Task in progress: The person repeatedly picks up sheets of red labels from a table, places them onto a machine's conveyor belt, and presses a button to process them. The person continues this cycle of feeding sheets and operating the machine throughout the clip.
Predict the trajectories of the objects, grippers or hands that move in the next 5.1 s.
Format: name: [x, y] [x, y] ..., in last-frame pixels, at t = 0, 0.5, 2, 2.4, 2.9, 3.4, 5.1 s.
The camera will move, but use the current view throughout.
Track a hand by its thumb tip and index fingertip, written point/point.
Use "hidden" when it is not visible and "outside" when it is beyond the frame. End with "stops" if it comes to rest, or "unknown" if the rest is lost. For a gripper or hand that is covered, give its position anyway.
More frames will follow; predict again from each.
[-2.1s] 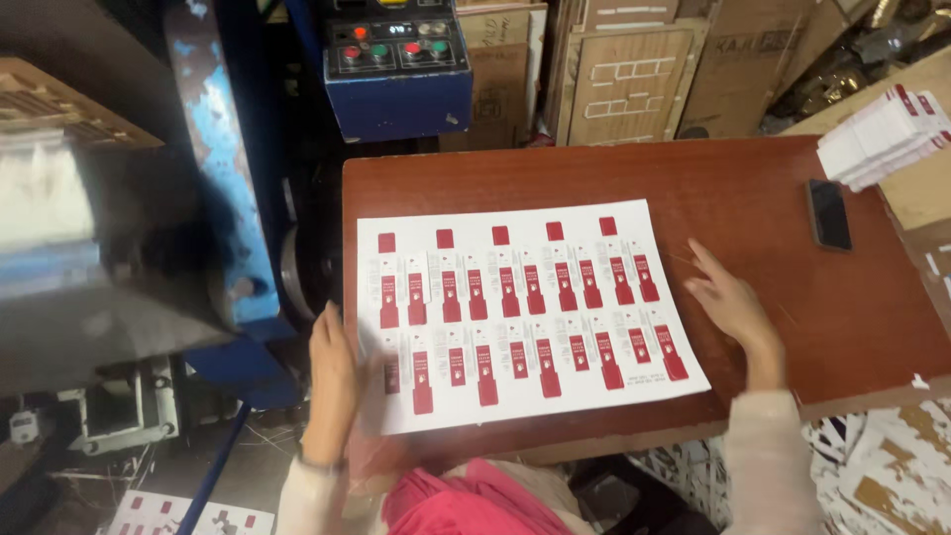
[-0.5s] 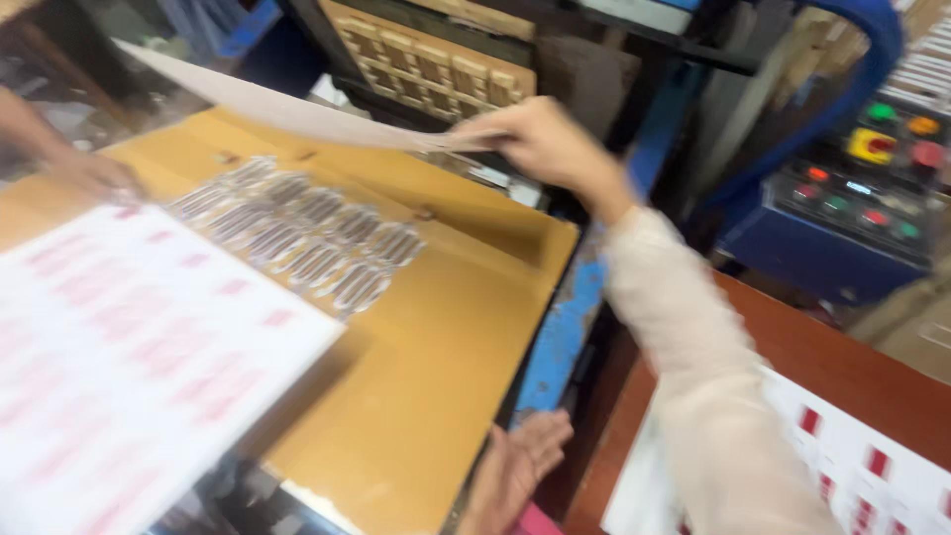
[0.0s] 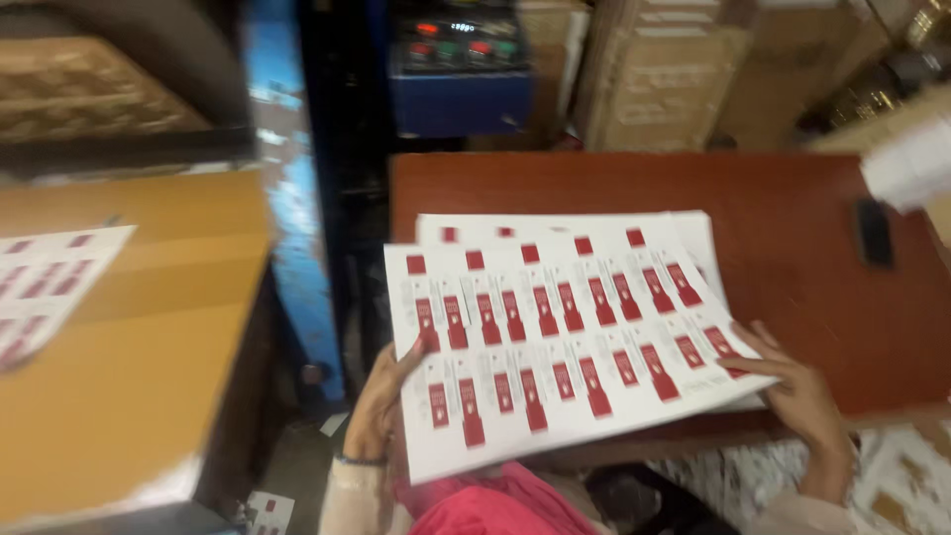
white sheet with red labels: [557, 342] [570, 316] [431, 277] [431, 277] hidden hidden hidden
white sheet with red labels: [37, 290] hidden outside [549, 289] [566, 327] [557, 327] [502, 364]
white sheet with red labels: hidden hidden outside outside hidden hidden [32, 242]
left hand: [410, 340]/[427, 327] [420, 438]/[365, 363] [245, 412]/[297, 373] [372, 356]/[399, 338] [422, 408]/[399, 385] [407, 437]/[393, 389] [331, 299]/[344, 269]
right hand: [752, 381]/[715, 356] [689, 254]/[697, 218] [151, 148]/[98, 149] [739, 350]/[712, 339] [735, 413]/[712, 404] [668, 224]/[670, 212] [627, 218]/[590, 206]

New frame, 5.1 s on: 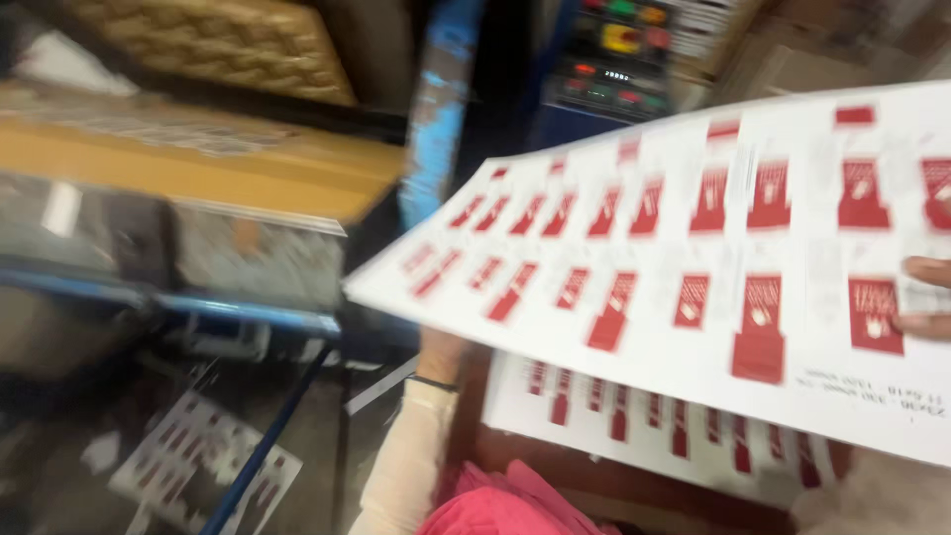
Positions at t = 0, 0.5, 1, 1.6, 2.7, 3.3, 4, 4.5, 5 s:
white sheet with red labels: [669, 253] [683, 383] [659, 364] [678, 378] [721, 312] [652, 374] [616, 285] [616, 285] hidden
white sheet with red labels: hidden hidden hidden hidden hidden hidden [116, 152] [404, 230] [663, 384]
left hand: [471, 297]/[482, 270] [510, 384]/[486, 325] [486, 422]/[481, 363] [494, 423]/[493, 359] [503, 339]/[498, 316] [515, 373]/[492, 352] [469, 384]/[469, 372] [345, 337]/[402, 313] [552, 305]/[546, 303]
right hand: [857, 324]/[823, 300] [836, 424]/[838, 394] [779, 310]/[779, 300] [810, 335]/[808, 331] [876, 392]/[876, 377] [792, 408]/[791, 409] [217, 200]/[200, 181] [598, 238]/[557, 233] [840, 488]/[815, 460]

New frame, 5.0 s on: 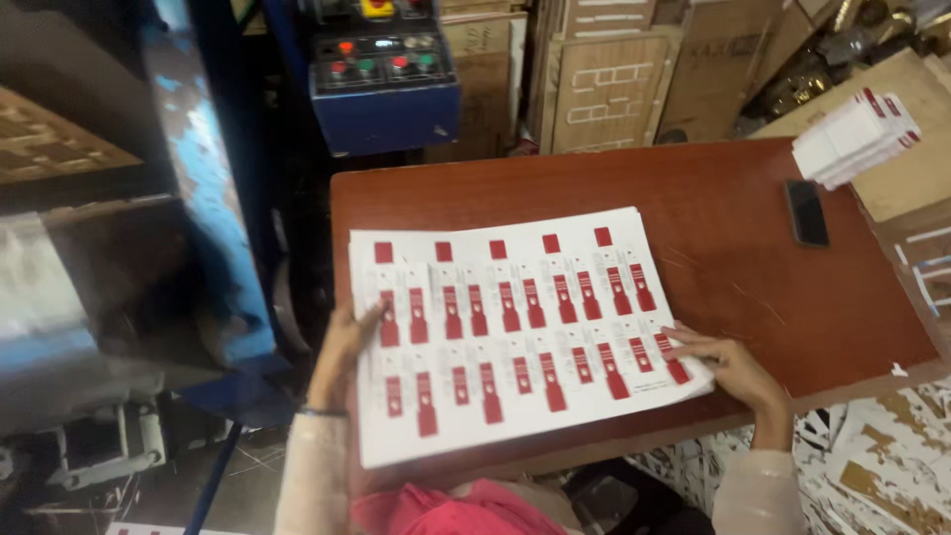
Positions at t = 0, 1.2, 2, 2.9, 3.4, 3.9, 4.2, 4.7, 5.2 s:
white sheet with red labels: [520, 330] [450, 304] [450, 304] hidden hidden hidden hidden hidden hidden
white sheet with red labels: hidden hidden outside [501, 336] [434, 333] [65, 290] [65, 290] hidden hidden
white sheet with red labels: hidden hidden outside hidden hidden outside outside [501, 323] [503, 318]
left hand: [383, 301]/[386, 300] [348, 444]/[321, 412] [158, 400]/[235, 347] [368, 445]/[326, 391] [382, 398]/[353, 372] [340, 422]/[319, 400] [235, 420]/[278, 383] [351, 343]/[369, 325] [379, 451]/[322, 385]
right hand: [691, 356]/[666, 340] [203, 145]/[192, 106] [557, 262]/[514, 274] [634, 231]/[640, 198] [581, 203]/[582, 177] outside outside [679, 348]/[655, 331] [625, 236]/[635, 202]

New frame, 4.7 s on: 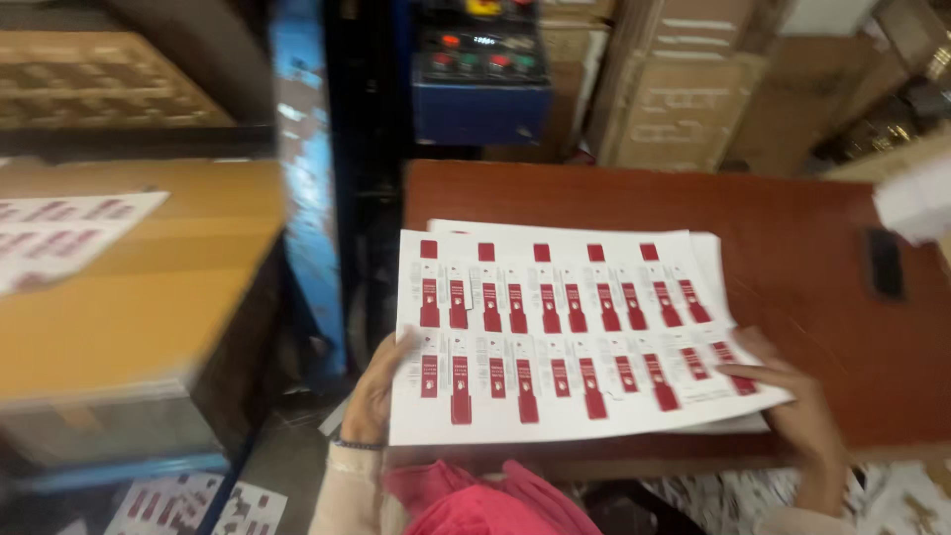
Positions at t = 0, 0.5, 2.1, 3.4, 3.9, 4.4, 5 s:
white sheet with red labels: [562, 334] [560, 330] [446, 325] hidden hidden hidden hidden
white sheet with red labels: [52, 238] hidden [228, 247] [566, 322] [538, 255] stops
white sheet with red labels: hidden hidden outside hidden hidden outside [564, 302]
left hand: [411, 334]/[426, 319] [421, 444]/[376, 371] [230, 346]/[276, 317] [417, 404]/[394, 366] [385, 404]/[360, 373] [246, 373]/[306, 335] [423, 365]/[423, 353]
right hand: [741, 385]/[717, 364] [688, 264]/[701, 230] [444, 187]/[397, 197] [662, 225]/[667, 211] [180, 149]/[204, 176] [182, 95]/[130, 89] [738, 380]/[708, 368]

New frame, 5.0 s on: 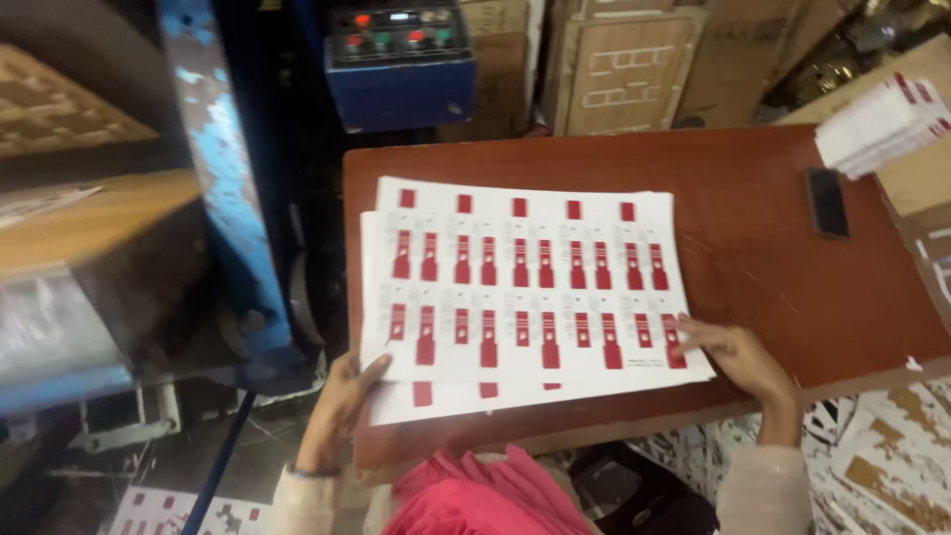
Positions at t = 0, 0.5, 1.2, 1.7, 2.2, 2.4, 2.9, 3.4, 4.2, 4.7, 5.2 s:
white sheet with red labels: [528, 285] [527, 310] [461, 286] [461, 286] [461, 286] hidden hidden hidden hidden hidden hidden
white sheet with red labels: [37, 204] hidden hidden outside [382, 202] [504, 291] [526, 305] [535, 356] stops
white sheet with red labels: hidden hidden hidden outside outside outside hidden hidden outside [489, 224] [497, 249]
left hand: [391, 357]/[393, 345] [391, 424]/[361, 372] [348, 390]/[319, 359] [248, 379]/[183, 368] [310, 339]/[303, 317] [448, 394]/[458, 368] [381, 413]/[342, 365] [372, 406]/[336, 340] [17, 345]/outside [411, 349]/[416, 322] [351, 293]/[332, 273]
right hand: [707, 354]/[678, 343] [652, 224]/[649, 208] [357, 48]/[358, 44] outside [706, 242]/[672, 220] [709, 357]/[673, 337] [650, 224]/[654, 190] [580, 155]/[577, 138] outside [699, 302]/[671, 286] [660, 319]/[641, 311]

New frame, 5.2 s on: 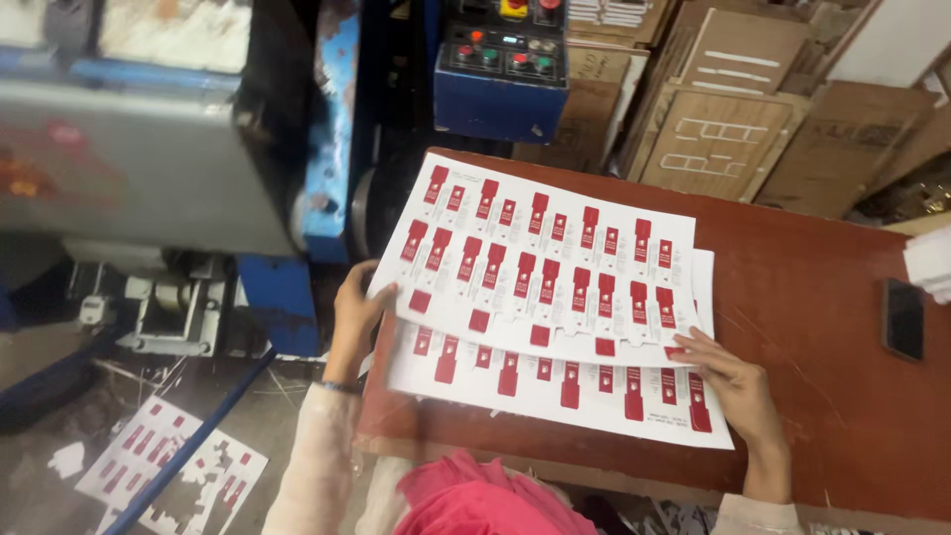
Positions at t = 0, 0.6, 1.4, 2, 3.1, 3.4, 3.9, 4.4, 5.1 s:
white sheet with red labels: [542, 265] [512, 296] [426, 194] [426, 194] hidden hidden hidden hidden hidden
white sheet with red labels: hidden hidden outside [499, 258] [519, 298] [415, 230] [415, 230] [415, 230] hidden
white sheet with red labels: hidden hidden hidden [75, 154] hidden hidden outside [523, 287] [550, 308]
left hand: [395, 282]/[381, 261] [391, 358]/[368, 320] [245, 336]/[220, 314] [358, 272]/[397, 254] [398, 373]/[388, 339] [403, 385]/[388, 338] [334, 348]/[343, 329] [325, 291]/[362, 272] [395, 379]/[377, 331]
right hand: [694, 366]/[675, 354] [734, 322]/[693, 309] [84, 113]/[52, 105] [732, 352]/[684, 320] [654, 227]/[671, 205] [446, 68]/[446, 57] [58, 141]/[20, 133] [715, 326]/[694, 312] [692, 237]/[693, 222]

